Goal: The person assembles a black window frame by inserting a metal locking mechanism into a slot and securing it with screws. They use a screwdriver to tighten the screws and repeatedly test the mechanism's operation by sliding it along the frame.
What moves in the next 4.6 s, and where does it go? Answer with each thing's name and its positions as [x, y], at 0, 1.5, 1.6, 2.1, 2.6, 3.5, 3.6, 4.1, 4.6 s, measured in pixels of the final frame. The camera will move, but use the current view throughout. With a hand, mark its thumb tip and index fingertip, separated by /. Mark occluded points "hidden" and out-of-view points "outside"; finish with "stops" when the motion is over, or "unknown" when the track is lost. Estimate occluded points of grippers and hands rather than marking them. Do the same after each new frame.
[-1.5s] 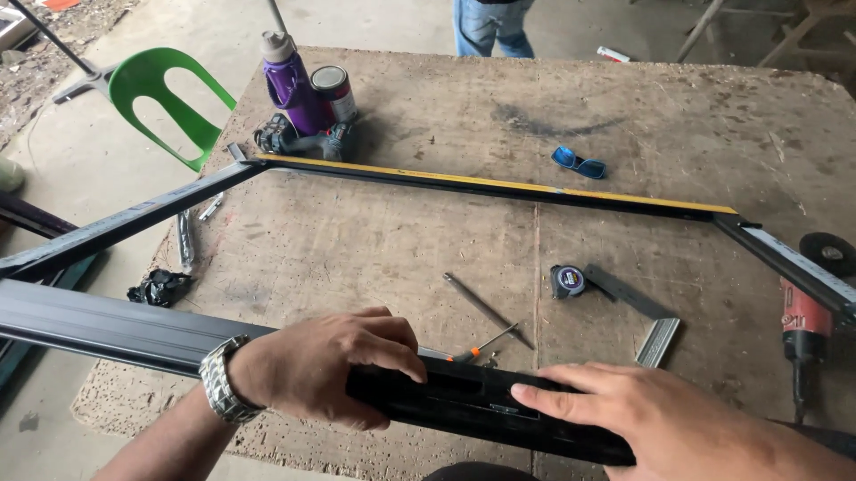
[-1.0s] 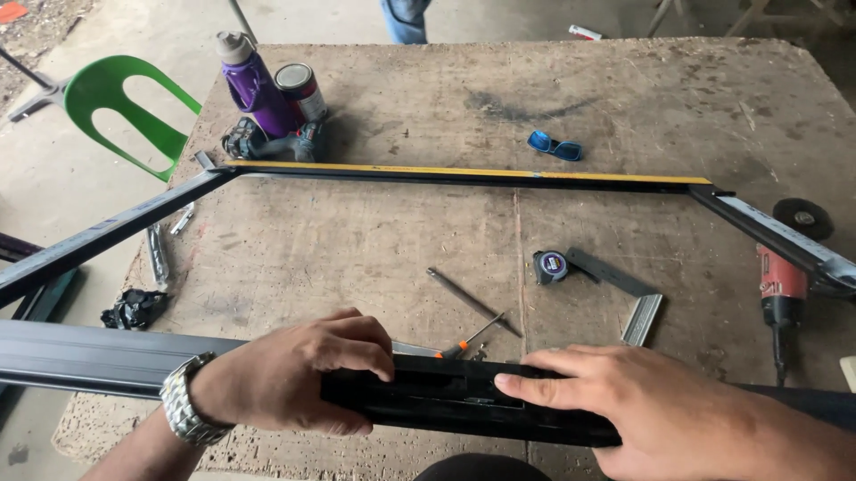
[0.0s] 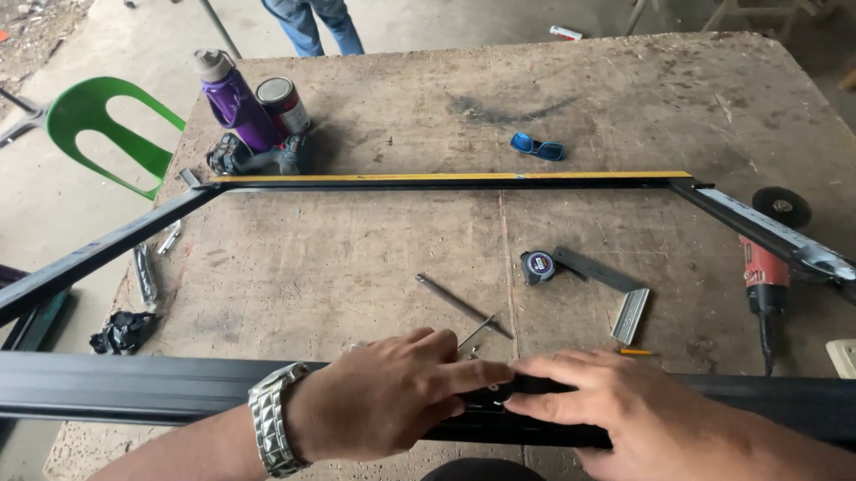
black window frame: [461, 430] [417, 446] [417, 440] [392, 414] [394, 402] [392, 408] [404, 418] [388, 431] [385, 431]
black metal locking mechanism: [468, 397] [409, 409] [407, 402] [411, 375] [399, 362] [397, 375] [400, 381] [389, 398] [390, 396]
left hand: [466, 406]/[510, 371] [360, 480]/[429, 394] [352, 443]/[408, 382] [311, 408]/[309, 378] [291, 389]/[318, 365] [324, 416]/[344, 374] [357, 449]/[370, 383] [421, 479]/[401, 359] [415, 478]/[416, 394]
right hand: [574, 443]/[501, 400] [572, 460]/[503, 428] [580, 449]/[505, 419] [570, 429]/[506, 394] [574, 415]/[502, 389] [563, 422]/[497, 371] [560, 426]/[496, 383] [556, 450]/[495, 391] [557, 435]/[502, 404]

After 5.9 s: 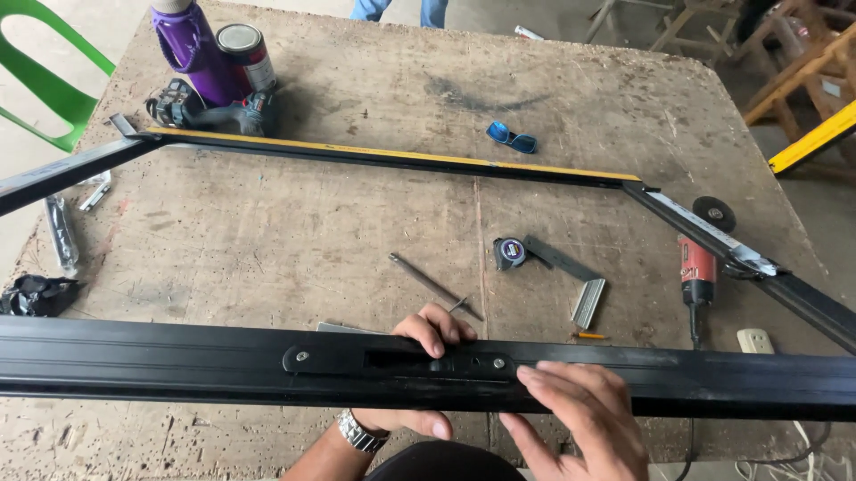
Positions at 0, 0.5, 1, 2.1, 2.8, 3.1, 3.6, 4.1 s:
right hand: [498, 405]/[530, 379] [501, 406]/[529, 368] [504, 405]/[531, 364] [509, 381]/[504, 285] [516, 383]/[531, 295] [507, 382]/[497, 309] [504, 386]/[500, 378] [503, 425]/[502, 358]

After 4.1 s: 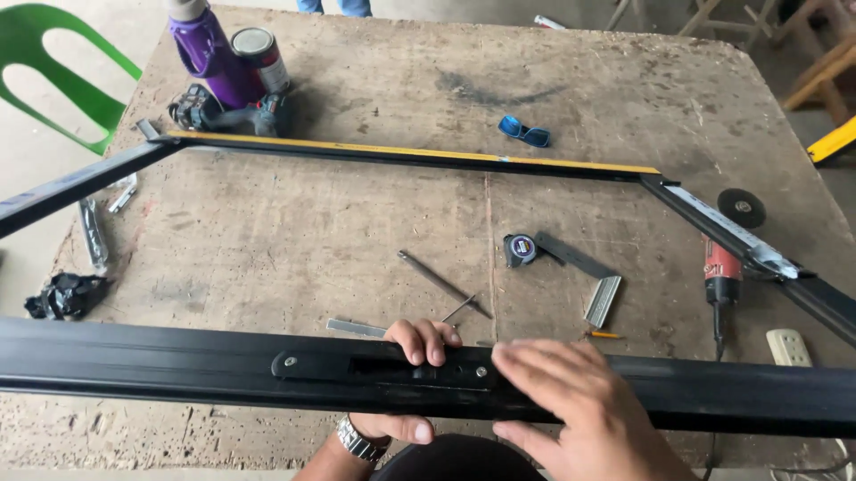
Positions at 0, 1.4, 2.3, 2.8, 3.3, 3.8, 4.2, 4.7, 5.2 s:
black window frame: [381, 398] [380, 367] [382, 405] [387, 458] stops
black metal locking mechanism: [385, 366] [388, 341] [467, 351] [497, 362] [390, 424] [457, 388] [443, 372] [369, 377] [389, 445]
metal try square: [593, 267] [593, 267] [593, 267] [593, 267] [593, 267] [593, 267] [592, 268] [585, 288] [581, 297]
left hand: [427, 429]/[413, 362] [439, 394]/[415, 330] [425, 419]/[396, 364] [408, 465]/[392, 472] [391, 456]/[394, 418] [509, 403]/[487, 383] [505, 386]/[478, 361] [420, 379]/[410, 367] [408, 459]/[392, 443]
right hand: [496, 424]/[494, 357] [483, 381]/[469, 329] [569, 338]/[535, 320] [562, 379]/[544, 385] [466, 427]/[446, 419] [567, 360]/[544, 338] [585, 299]/[615, 302] [596, 313]/[627, 300] [441, 458]/[429, 428]

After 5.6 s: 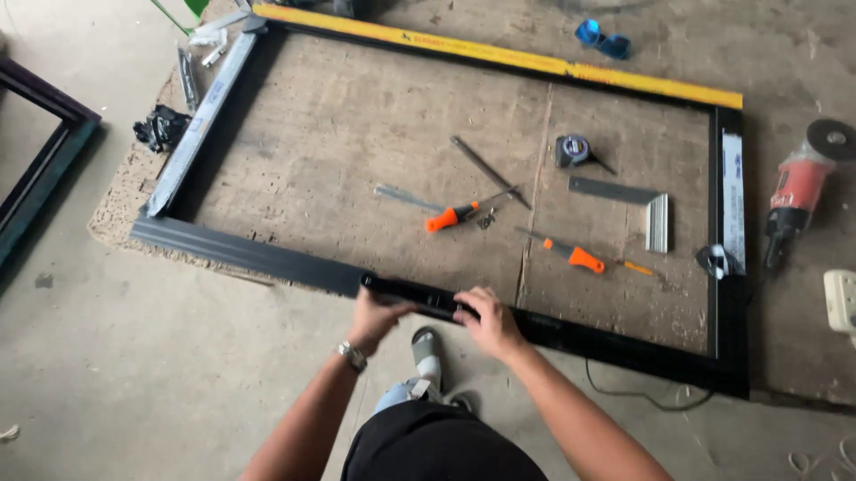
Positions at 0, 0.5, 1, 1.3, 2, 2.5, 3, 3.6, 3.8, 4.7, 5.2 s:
black window frame: [421, 306] [421, 306] [421, 306] [421, 306] [417, 305] [417, 276] [409, 190] [408, 184] [405, 184] [396, 159] [398, 151]
black metal locking mechanism: [419, 297] [418, 297] [417, 297] [419, 294] [421, 297] [423, 262] [425, 168] [421, 159] [416, 156] [411, 133] [407, 124]
left hand: [416, 307]/[395, 285] [388, 291]/[378, 287] [394, 295]/[378, 291] [394, 297]/[382, 288] [376, 315]/[396, 286] [349, 265]/[387, 237] [321, 168]/[339, 140] [321, 152]/[343, 131] [318, 155]/[342, 132] [332, 147]/[337, 117] [327, 131]/[337, 107]
right hand: [456, 315]/[456, 301] [464, 306]/[463, 308] [461, 321]/[460, 308] [458, 327]/[460, 305] [474, 323]/[463, 301] [500, 304]/[482, 270] [527, 231]/[511, 183] [486, 227]/[457, 165] [479, 213]/[455, 181] [466, 189]/[477, 163] [456, 157]/[478, 152]

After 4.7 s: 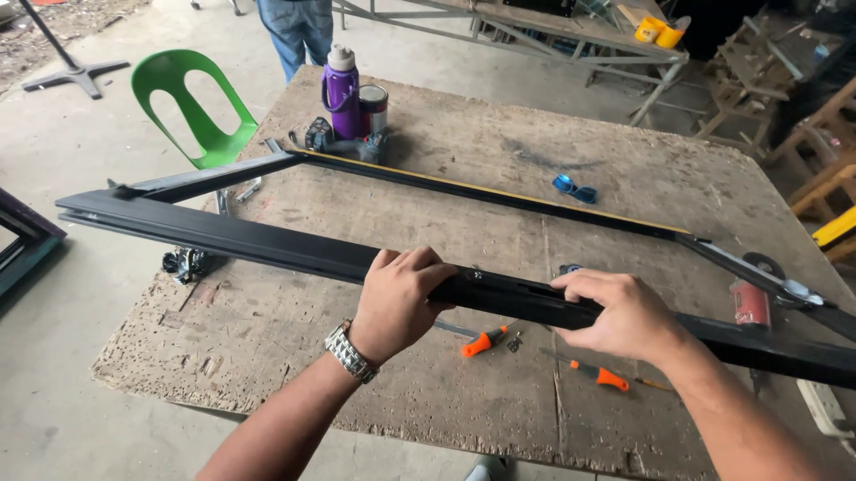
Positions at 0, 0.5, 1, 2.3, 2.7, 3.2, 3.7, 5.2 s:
black window frame: [495, 303] [504, 297] [532, 285] [548, 322] [533, 304] [523, 284] [491, 395] [480, 403]
black metal locking mechanism: [522, 286] [524, 280] [550, 267] [543, 313] [537, 296] [522, 286] [550, 246] [508, 324]
left hand: [455, 297]/[465, 275] [454, 285]/[469, 267] [447, 267]/[474, 246] [467, 291]/[473, 296] [459, 278]/[481, 276] [457, 278]/[459, 289] [432, 388]/[423, 370] [491, 337]/[492, 320]
right hand: [562, 329]/[575, 309] [565, 306]/[578, 301] [613, 312]/[621, 271] [619, 357]/[624, 363] [564, 330]/[559, 299] [557, 299]/[544, 290] [606, 263]/[569, 256] [558, 332]/[543, 321]

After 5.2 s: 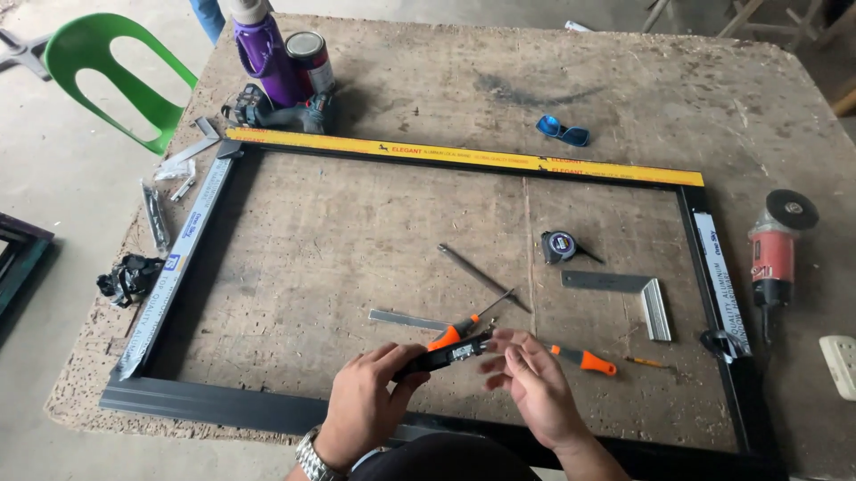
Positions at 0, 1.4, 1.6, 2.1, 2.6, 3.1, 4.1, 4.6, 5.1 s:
black window frame: [435, 428] [435, 428] [444, 430] [491, 425] [508, 410] [516, 391] [529, 396] [531, 389] [534, 385]
black metal locking mechanism: [444, 355] [398, 357] [428, 391] [465, 406] [485, 372] [478, 350] [502, 352] [505, 348] [505, 342]
left hand: [423, 374]/[424, 353] [400, 372]/[391, 365] [427, 401]/[430, 384] [453, 418]/[466, 398] [473, 380]/[506, 374] [495, 397]/[517, 347] [497, 354]/[486, 359] [499, 352]/[493, 355] [497, 346]/[493, 348]
right hand: [510, 352]/[494, 337] [515, 473]/[505, 407] [520, 445]/[503, 417] [572, 447]/[553, 396] [591, 420]/[572, 366] [608, 394]/[588, 344] [622, 394]/[581, 357] [618, 393]/[584, 344] [626, 386]/[585, 361]

